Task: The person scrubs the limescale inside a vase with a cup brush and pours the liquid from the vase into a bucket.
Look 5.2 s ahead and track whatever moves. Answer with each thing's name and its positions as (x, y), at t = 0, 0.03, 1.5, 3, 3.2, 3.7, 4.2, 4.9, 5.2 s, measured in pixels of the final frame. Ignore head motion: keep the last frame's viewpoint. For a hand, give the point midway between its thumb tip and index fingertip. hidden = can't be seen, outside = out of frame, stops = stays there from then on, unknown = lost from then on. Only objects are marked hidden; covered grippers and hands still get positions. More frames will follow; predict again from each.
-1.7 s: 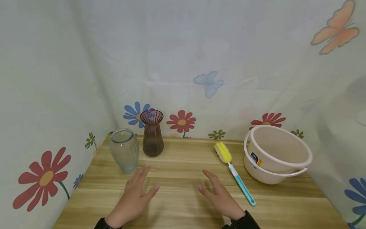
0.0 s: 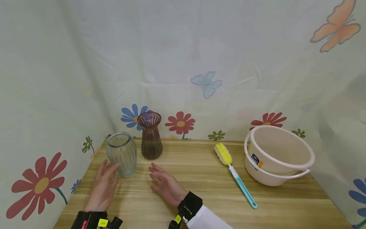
clear ribbed glass vase: (122, 155) (122, 155) (122, 154) (155, 165) (163, 167) (174, 170) (183, 171) (194, 179) (198, 182)
left hand: (116, 160) (116, 160) (127, 151) (160, 164) (167, 166) (178, 167) (186, 169) (197, 176) (200, 178)
right hand: (157, 166) (156, 166) (143, 168) (162, 173) (167, 174) (177, 176) (184, 177) (194, 182) (197, 187)

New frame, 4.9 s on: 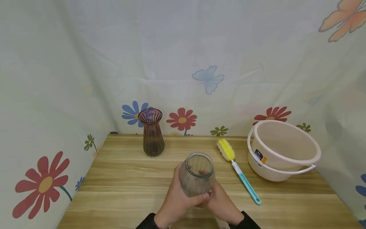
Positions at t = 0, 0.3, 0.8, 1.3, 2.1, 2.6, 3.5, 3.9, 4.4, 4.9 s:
clear ribbed glass vase: (197, 176) (201, 180) (200, 181) (199, 182) (199, 184) stops
left hand: (199, 173) (202, 176) (201, 178) (200, 177) (208, 170) stops
right hand: (197, 180) (200, 185) (199, 187) (198, 187) (198, 189) (198, 188) (223, 175) (243, 172) (245, 175) (243, 180)

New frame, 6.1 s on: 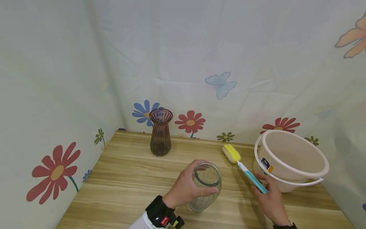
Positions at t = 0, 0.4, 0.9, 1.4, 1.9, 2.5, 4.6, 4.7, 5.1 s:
yellow sponge cup brush with teal handle: (245, 169) (244, 163) (243, 158) (243, 156) (246, 157) (256, 169) hidden (262, 183) (248, 178)
right hand: (254, 178) (257, 170) (256, 162) (254, 157) (259, 156) (283, 160) unknown

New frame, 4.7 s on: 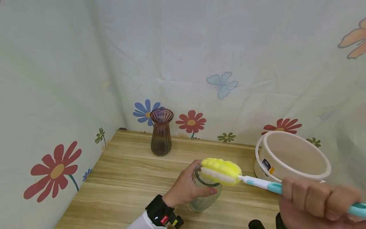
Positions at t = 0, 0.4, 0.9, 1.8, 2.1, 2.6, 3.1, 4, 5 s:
yellow sponge cup brush with teal handle: (263, 184) (249, 179) (226, 171) (212, 177) (211, 178) (212, 178) (210, 173) (217, 171) (204, 175)
right hand: (350, 211) (315, 185) (264, 160) (223, 155) (217, 155) (217, 156) (223, 150) (247, 148) (209, 157)

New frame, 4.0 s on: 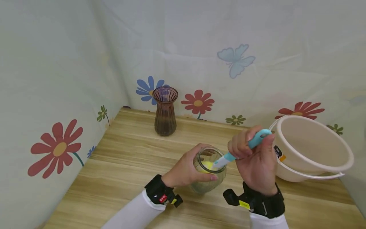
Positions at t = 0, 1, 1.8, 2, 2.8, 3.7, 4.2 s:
yellow sponge cup brush with teal handle: (222, 162) (207, 164) (213, 161) (219, 159) (214, 163) (210, 163) (221, 158)
right hand: (260, 138) (214, 145) (232, 137) (249, 138) (240, 141) (222, 138) (246, 132)

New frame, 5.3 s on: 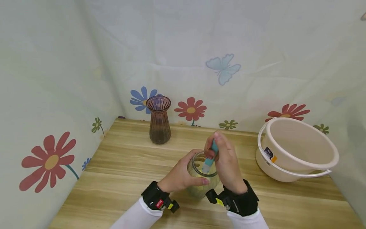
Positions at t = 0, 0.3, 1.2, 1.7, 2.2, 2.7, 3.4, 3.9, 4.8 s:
yellow sponge cup brush with teal handle: (207, 165) (207, 166) (213, 163) (215, 155) (213, 161) (209, 166) (209, 168) (212, 166) (209, 166)
right hand: (215, 140) (213, 141) (229, 139) (228, 129) (223, 133) (214, 140) (215, 142) (220, 137) (212, 138)

